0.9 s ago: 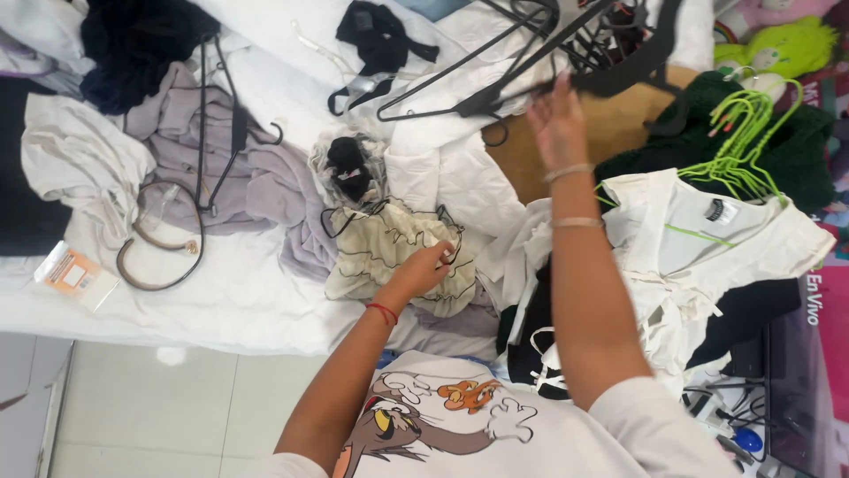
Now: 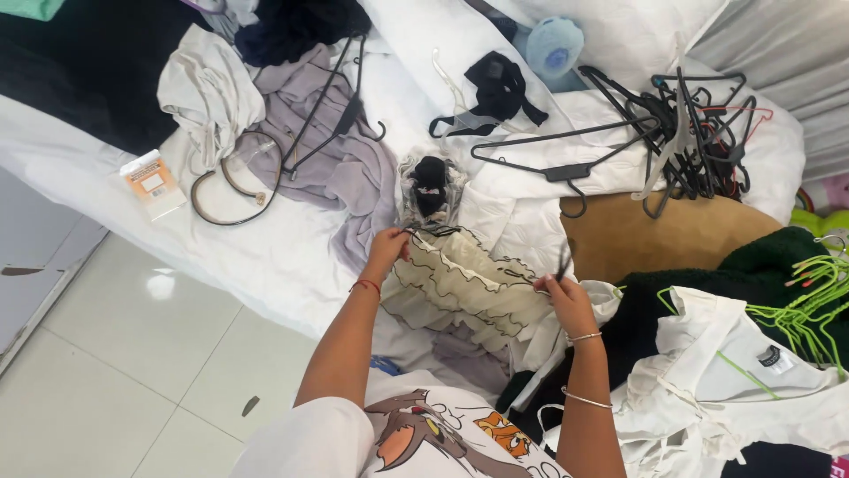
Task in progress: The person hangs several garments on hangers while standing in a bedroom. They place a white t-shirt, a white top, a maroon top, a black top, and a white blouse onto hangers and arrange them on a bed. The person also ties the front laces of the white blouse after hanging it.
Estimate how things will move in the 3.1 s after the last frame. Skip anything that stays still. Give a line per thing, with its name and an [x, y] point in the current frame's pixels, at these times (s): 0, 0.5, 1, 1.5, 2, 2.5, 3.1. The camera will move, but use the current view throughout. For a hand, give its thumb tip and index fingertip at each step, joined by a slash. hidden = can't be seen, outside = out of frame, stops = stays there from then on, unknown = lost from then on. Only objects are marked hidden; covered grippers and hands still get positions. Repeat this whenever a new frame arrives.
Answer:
cream ruffled top with black straps: [464, 285] [466, 275] [461, 335] [436, 308] [436, 308] [436, 308] hidden
left hand: [409, 233]/[411, 243] [382, 226]/[393, 229] [386, 282]/[385, 292] [399, 275]/[409, 237] [402, 369]/[384, 340] outside outside
right hand: [547, 275]/[536, 284] [595, 291]/[577, 282] [643, 371]/[619, 362] [571, 332]/[592, 298] [449, 374]/[446, 348] outside outside

